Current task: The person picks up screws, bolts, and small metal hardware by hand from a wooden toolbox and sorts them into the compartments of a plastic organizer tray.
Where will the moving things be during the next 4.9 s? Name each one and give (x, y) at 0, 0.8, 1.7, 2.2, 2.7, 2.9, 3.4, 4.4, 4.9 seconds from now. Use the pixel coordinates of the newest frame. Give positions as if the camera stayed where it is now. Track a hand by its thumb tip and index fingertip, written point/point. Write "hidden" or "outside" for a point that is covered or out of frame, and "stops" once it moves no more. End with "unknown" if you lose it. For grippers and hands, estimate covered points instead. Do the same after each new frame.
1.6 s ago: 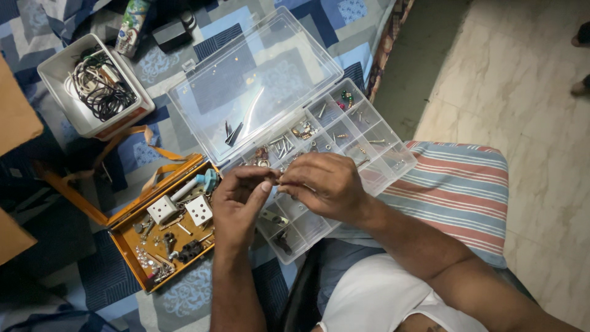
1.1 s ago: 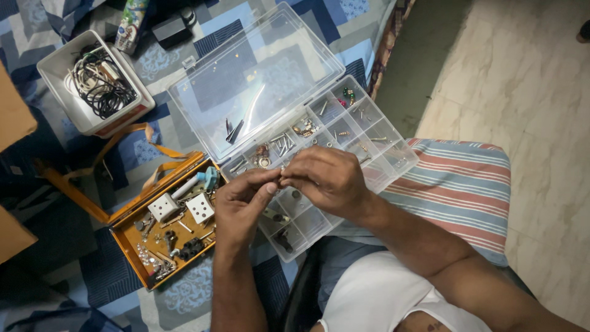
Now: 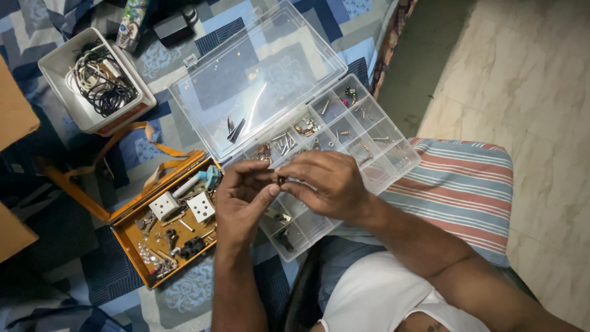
left hand: (276, 188)/(264, 165) (275, 190)/(264, 183) (276, 192)/(267, 184) (277, 191)/(268, 182) (276, 191)/(272, 180) (276, 191)/(274, 181) (276, 193)/(273, 183) (281, 190)/(271, 176) (274, 183)/(275, 178)

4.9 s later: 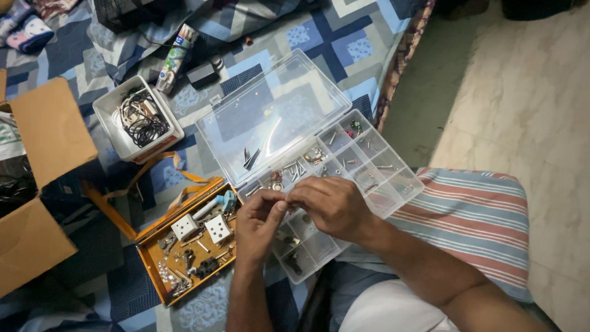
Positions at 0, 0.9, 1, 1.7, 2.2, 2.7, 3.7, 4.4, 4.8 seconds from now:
left hand: (285, 203)/(287, 199) (289, 207)/(285, 193) (290, 208)/(286, 193) (286, 208)/(281, 197) (288, 209)/(282, 198) (289, 211)/(283, 199) (289, 215)/(280, 182) (290, 216)/(281, 187) (292, 215)/(286, 190)
right hand: (300, 202)/(294, 194) (294, 200)/(295, 191) (295, 200)/(295, 190) (293, 206)/(293, 197) (296, 208)/(295, 201) (293, 204)/(290, 197) (290, 217)/(285, 205) (292, 215)/(283, 206) (296, 213)/(288, 205)

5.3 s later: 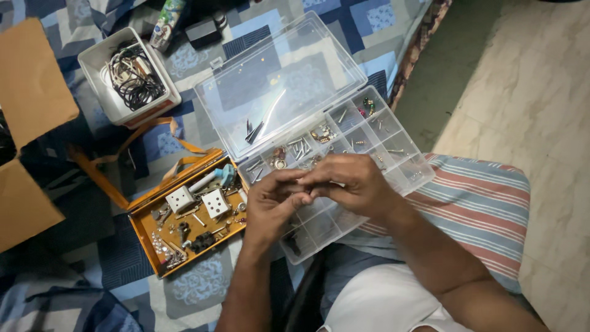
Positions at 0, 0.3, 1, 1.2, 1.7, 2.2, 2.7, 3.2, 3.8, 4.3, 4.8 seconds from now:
left hand: (306, 194)/(302, 173) (295, 187)/(291, 173) (297, 184)/(296, 178) (294, 183)/(294, 181) (295, 182)/(289, 190) (303, 183)/(297, 175) (302, 188)/(301, 179) (302, 189)/(302, 177) (299, 185)/(300, 173) (299, 187)/(296, 179) (299, 184)/(297, 179)
right hand: (313, 192)/(305, 182) (300, 189)/(302, 176) (304, 184)/(309, 173) (302, 184)/(305, 172) (299, 189)/(297, 176) (298, 184)/(301, 174) (302, 186)/(306, 179) stops

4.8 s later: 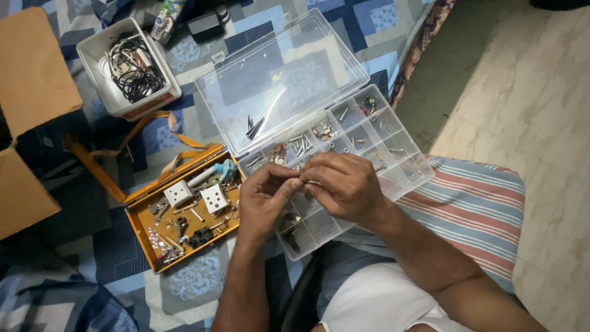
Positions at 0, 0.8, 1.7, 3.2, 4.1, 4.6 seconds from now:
left hand: (298, 182)/(296, 176) (294, 182)/(296, 176) (282, 171)/(287, 168) (294, 184)/(297, 176) (298, 188)/(293, 179) (300, 190)/(296, 183)

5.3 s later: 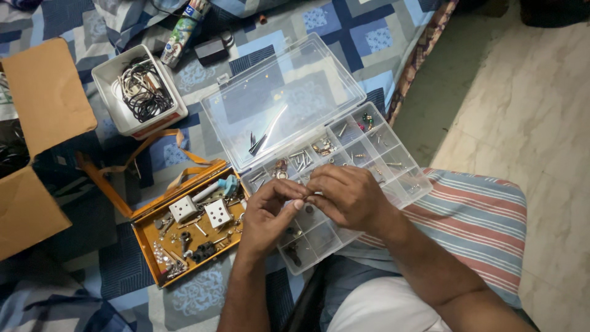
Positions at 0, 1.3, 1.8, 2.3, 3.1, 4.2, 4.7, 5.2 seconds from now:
small round copper-coloured metal part: (305, 198) (305, 196) (308, 220) (318, 233) (310, 242) stops
left hand: (301, 203)/(298, 199) (302, 205)/(297, 191) (291, 196)/(287, 182) (288, 195)/(285, 181) (301, 206)/(303, 200) (286, 191)/(286, 190) (286, 189)/(287, 190) (237, 197)/(231, 200)
right hand: (309, 198)/(312, 186) (305, 202)/(311, 189) (306, 220)/(310, 205) (323, 238)/(316, 230) (310, 205)/(315, 196) (320, 241)/(323, 239) (317, 242)/(321, 232) (338, 231)/(343, 222)

